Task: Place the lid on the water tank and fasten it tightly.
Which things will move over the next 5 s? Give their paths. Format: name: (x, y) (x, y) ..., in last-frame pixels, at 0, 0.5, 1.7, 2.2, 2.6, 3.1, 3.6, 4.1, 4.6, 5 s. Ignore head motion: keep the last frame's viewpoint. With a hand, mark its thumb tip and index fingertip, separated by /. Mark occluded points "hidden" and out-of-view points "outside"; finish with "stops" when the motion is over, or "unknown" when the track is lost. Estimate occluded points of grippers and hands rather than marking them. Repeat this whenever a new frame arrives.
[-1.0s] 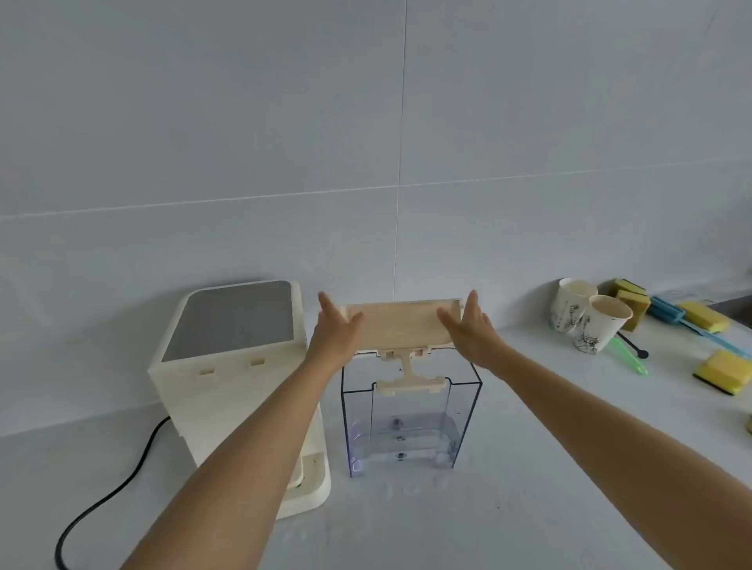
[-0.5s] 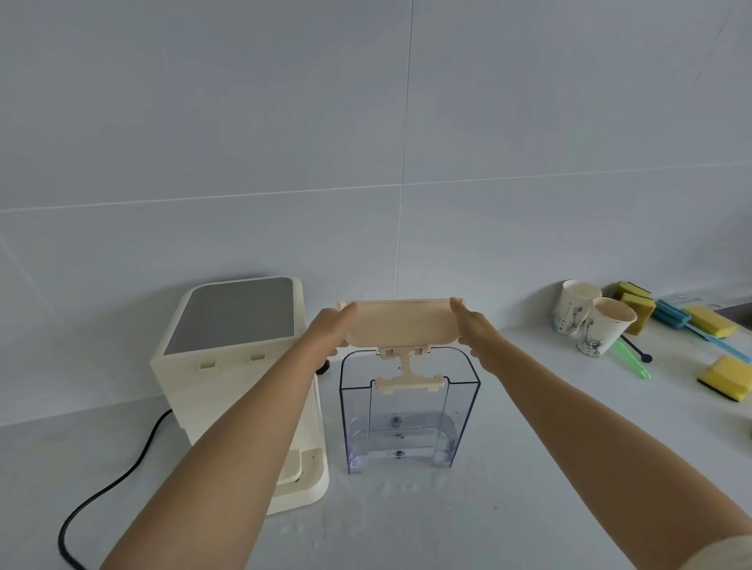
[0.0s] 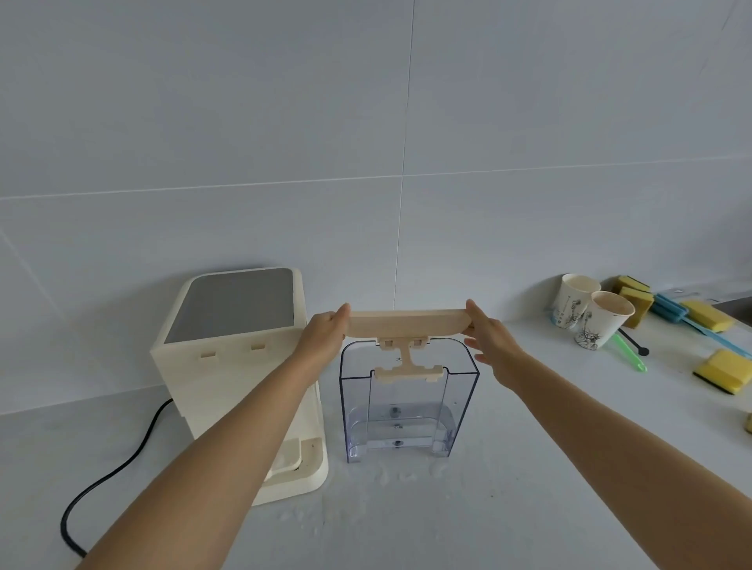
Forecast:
cream water tank lid: (408, 323) (408, 348) (405, 356) (405, 357) (406, 373) stops
clear plastic water tank: (404, 403) (404, 403) (405, 408) (402, 410) (404, 428) (397, 453) (398, 451) (399, 458) (397, 441) (404, 429)
left hand: (347, 304)/(347, 326) (346, 340)/(358, 347) (360, 361)/(346, 367) (355, 349)/(347, 359) (367, 328)/(368, 344) (394, 321)/(397, 333) (414, 368)/(396, 361) (443, 419)/(390, 370) (401, 423)/(383, 375) (363, 408)/(359, 352)
right hand: (466, 302)/(453, 323) (473, 341)/(462, 340) (442, 333)/(435, 336) (440, 350)/(446, 359) (423, 384)/(449, 393) (395, 401)/(415, 419) (420, 329)/(429, 331) (380, 350)/(373, 330) (398, 347)/(404, 336) (421, 355)/(433, 349)

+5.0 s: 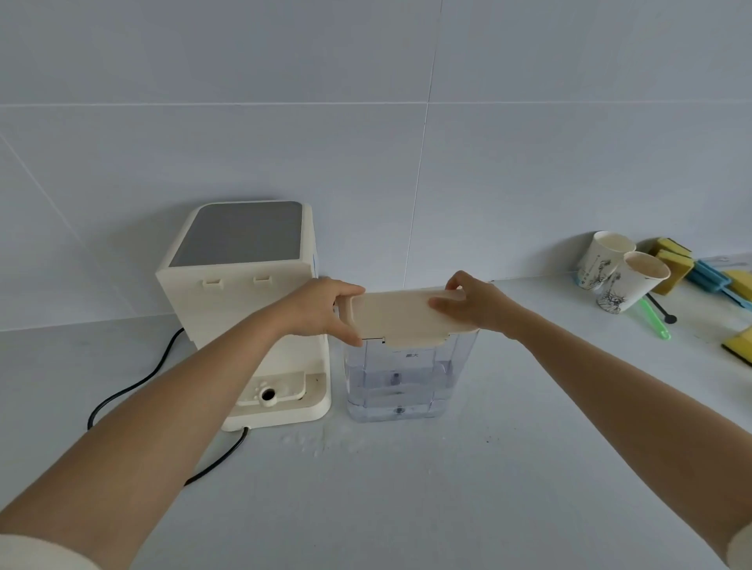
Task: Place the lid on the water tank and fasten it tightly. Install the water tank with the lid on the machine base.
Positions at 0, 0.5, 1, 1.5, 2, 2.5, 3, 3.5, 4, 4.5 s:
cream water tank lid: (408, 315) (410, 317) (411, 314) (416, 315) (355, 256) (235, 237) (237, 256) (248, 283) stops
clear plastic water tank: (405, 370) (403, 372) (404, 369) (405, 370) (356, 330) (235, 320) (237, 330) (244, 350) stops
left hand: (364, 346)/(366, 292) (364, 356)/(346, 278) (378, 364)/(362, 314) (380, 366)/(366, 316) (317, 334)/(309, 292) (190, 316)/(191, 270) (190, 332)/(193, 294) (204, 352)/(203, 308) (206, 357)/(205, 313) (210, 354)/(203, 309)
right hand: (429, 299)/(443, 295) (448, 309)/(463, 285) (437, 380)/(451, 319) (438, 386)/(453, 327) (398, 340)/(405, 279) (286, 326)/(287, 260) (281, 338)/(284, 276) (282, 358)/(293, 297) (283, 361)/(294, 301) (280, 362)/(292, 290)

